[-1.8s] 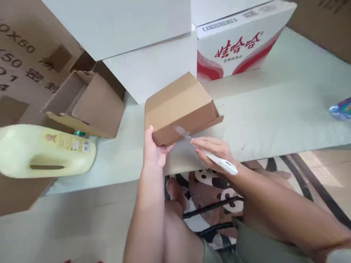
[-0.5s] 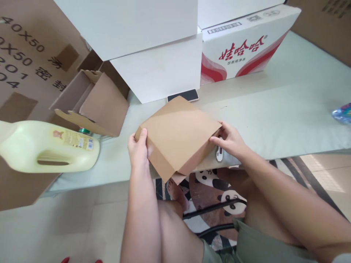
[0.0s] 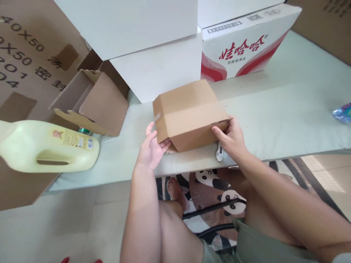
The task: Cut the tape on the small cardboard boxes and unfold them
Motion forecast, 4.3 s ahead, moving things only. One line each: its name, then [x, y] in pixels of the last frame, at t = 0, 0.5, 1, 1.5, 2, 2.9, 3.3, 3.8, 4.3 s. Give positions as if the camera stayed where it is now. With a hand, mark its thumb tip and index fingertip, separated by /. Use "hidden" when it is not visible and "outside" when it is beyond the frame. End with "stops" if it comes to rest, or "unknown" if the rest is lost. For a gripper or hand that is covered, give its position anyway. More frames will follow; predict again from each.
left hand: [156, 130]/[155, 124] [154, 127]/[158, 123] [156, 129]/[156, 135] [150, 135]/[154, 133] [150, 133]/[154, 133] [153, 132]/[154, 134] [154, 132]/[154, 135] [155, 131]/[155, 132] [155, 131]/[155, 132]
right hand: [211, 127]/[218, 120] [214, 125]/[219, 121] [217, 125]/[218, 121] [219, 124]/[217, 123] [218, 124]/[216, 123] [216, 125]/[214, 125] [215, 126]/[213, 125] [215, 126]/[211, 124] [214, 127]/[209, 124]

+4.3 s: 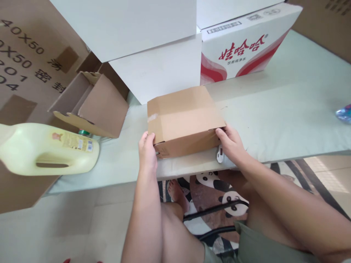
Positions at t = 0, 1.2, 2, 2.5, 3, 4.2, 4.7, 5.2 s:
small brown cardboard box: [185, 121] [187, 125] [171, 138] [167, 136] [171, 129] [189, 97] [287, 99] [258, 55]
right hand: [215, 128]/[210, 125] [229, 122]/[223, 126] [218, 130]/[221, 137] [212, 127]/[213, 124] [216, 126]/[218, 124] [228, 116]/[220, 119] [314, 123]/[316, 127] outside

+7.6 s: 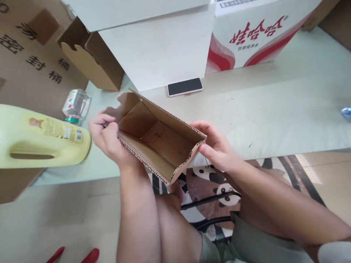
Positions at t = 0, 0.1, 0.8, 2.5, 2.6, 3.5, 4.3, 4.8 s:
white utility knife: hidden hidden hidden [221, 144] [217, 153] [222, 143] [232, 137] [277, 142]
small brown cardboard box: [156, 137] [157, 137] [168, 139] [153, 134] [159, 131] [181, 114] [190, 125] [185, 130]
right hand: [197, 147]/[189, 127] [196, 146]/[191, 127] [201, 147]/[187, 137] [206, 134]/[208, 134] [204, 141]/[208, 139] [209, 138]/[216, 129] [213, 135]/[217, 122] [249, 120]/[247, 123]

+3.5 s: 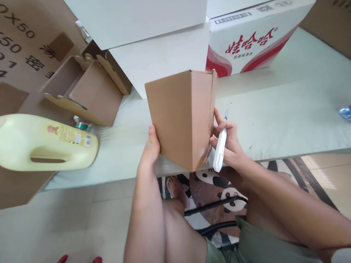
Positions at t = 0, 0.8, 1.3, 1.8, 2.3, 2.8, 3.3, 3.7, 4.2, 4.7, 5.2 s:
white utility knife: [221, 145] [230, 139] [268, 141] [253, 158] [254, 160] [252, 172] [276, 133] [218, 119] [203, 122] stops
small brown cardboard box: [182, 118] [190, 129] [186, 133] [185, 133] [185, 134] [183, 134] [185, 132] [183, 132] [179, 133] stops
left hand: [150, 123]/[164, 122] [161, 124]/[158, 118] [163, 127]/[168, 121] [165, 127]/[170, 121] [165, 126]/[170, 121] [163, 129]/[166, 125] [159, 130]/[162, 124] [157, 131]/[160, 124] [153, 128]/[155, 126] stops
right hand: [209, 140]/[215, 131] [212, 137]/[215, 125] [243, 122]/[242, 125] [218, 153]/[216, 147] [212, 144]/[217, 151] [206, 149]/[212, 160] [243, 125]/[246, 132] [215, 130]/[216, 124] [205, 135]/[202, 137] [205, 141]/[203, 143] [204, 142]/[202, 143]

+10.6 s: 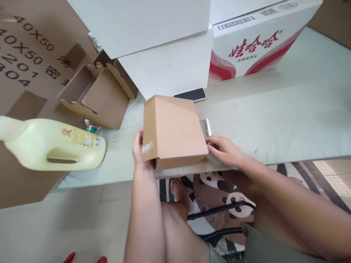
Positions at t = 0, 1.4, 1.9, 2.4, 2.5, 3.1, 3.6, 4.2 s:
small brown cardboard box: [175, 131] [185, 123] stops
right hand: [206, 146]/[200, 145] [209, 139]/[211, 131] [208, 140]/[209, 132] [209, 140]/[208, 132] [209, 140]/[208, 133] [209, 141]/[208, 135] stops

